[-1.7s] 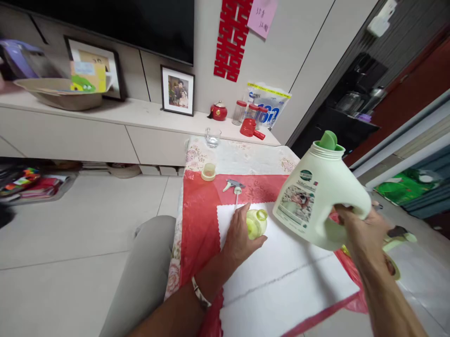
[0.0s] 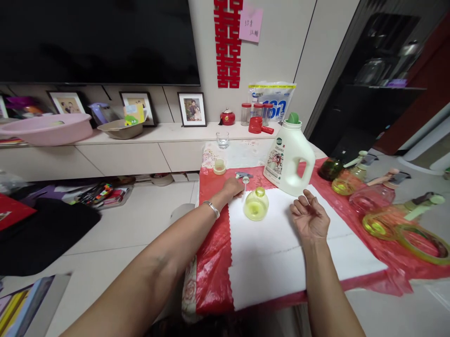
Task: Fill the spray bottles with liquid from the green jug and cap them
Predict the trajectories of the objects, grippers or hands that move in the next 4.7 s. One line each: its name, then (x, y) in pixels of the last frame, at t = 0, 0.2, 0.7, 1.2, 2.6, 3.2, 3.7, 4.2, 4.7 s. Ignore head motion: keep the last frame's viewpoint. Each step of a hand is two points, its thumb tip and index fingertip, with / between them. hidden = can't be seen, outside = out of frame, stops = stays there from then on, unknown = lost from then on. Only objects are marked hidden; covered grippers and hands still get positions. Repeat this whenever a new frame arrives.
grey trigger spray head: (243, 177) (244, 178) (239, 161) (295, 200) (260, 177) (260, 182) (263, 184) (264, 183) (267, 185)
left hand: (249, 183)/(245, 187) (249, 183)/(246, 187) (240, 177)/(238, 179) (268, 217)/(270, 218) (260, 200)/(258, 186) (257, 200)/(256, 187) stops
right hand: (313, 198)/(305, 192) (310, 199)/(304, 193) (327, 202)/(317, 194) (305, 215)/(306, 187) (260, 181)/(258, 175) (257, 190)/(266, 173) (259, 193)/(259, 185) stops

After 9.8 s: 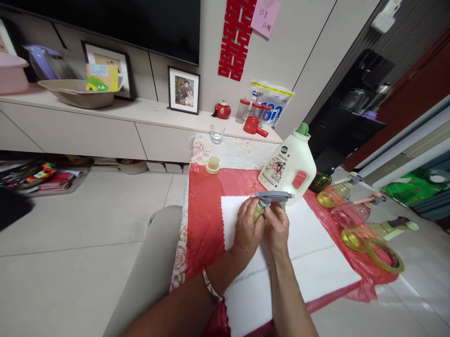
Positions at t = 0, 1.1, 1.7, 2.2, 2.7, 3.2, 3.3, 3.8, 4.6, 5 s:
grey trigger spray head: (272, 197) (273, 198) (272, 197) (273, 197) (273, 197) (274, 197) (273, 196) (282, 195) (296, 186) (279, 181)
left hand: (260, 213)/(259, 198) (260, 213)/(260, 198) (260, 213)/(260, 198) (260, 213)/(260, 198) (260, 213)/(260, 198) (261, 217)/(260, 197) (260, 217)/(259, 197) (261, 220)/(250, 194) (255, 206)/(262, 199) (246, 199)/(259, 201)
right hand: (265, 206)/(264, 201) (264, 206)/(262, 205) (264, 206)/(262, 204) (263, 206)/(263, 201) (262, 206)/(263, 203) (262, 207)/(263, 201) (261, 205)/(262, 201) (255, 216)/(260, 200) (267, 206)/(270, 193) (299, 215)/(295, 207)

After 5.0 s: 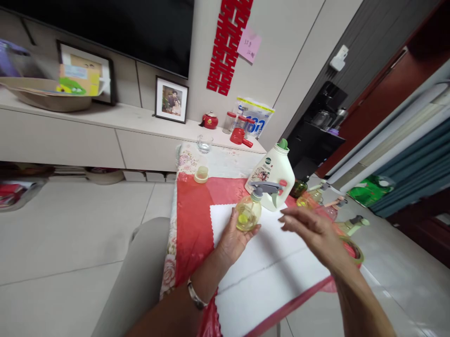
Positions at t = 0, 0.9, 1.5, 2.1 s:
round yellow spray bottle: (248, 213) (306, 210) stops
grey trigger spray head: (264, 189) (326, 189) (326, 186) (321, 187)
left hand: (235, 206)/(247, 208) (259, 226)/(258, 220) (256, 224)/(257, 219) (256, 224)/(256, 220)
right hand: (281, 218)/(278, 212) (322, 189)/(327, 195) (318, 199)/(325, 197) (312, 206)/(308, 200)

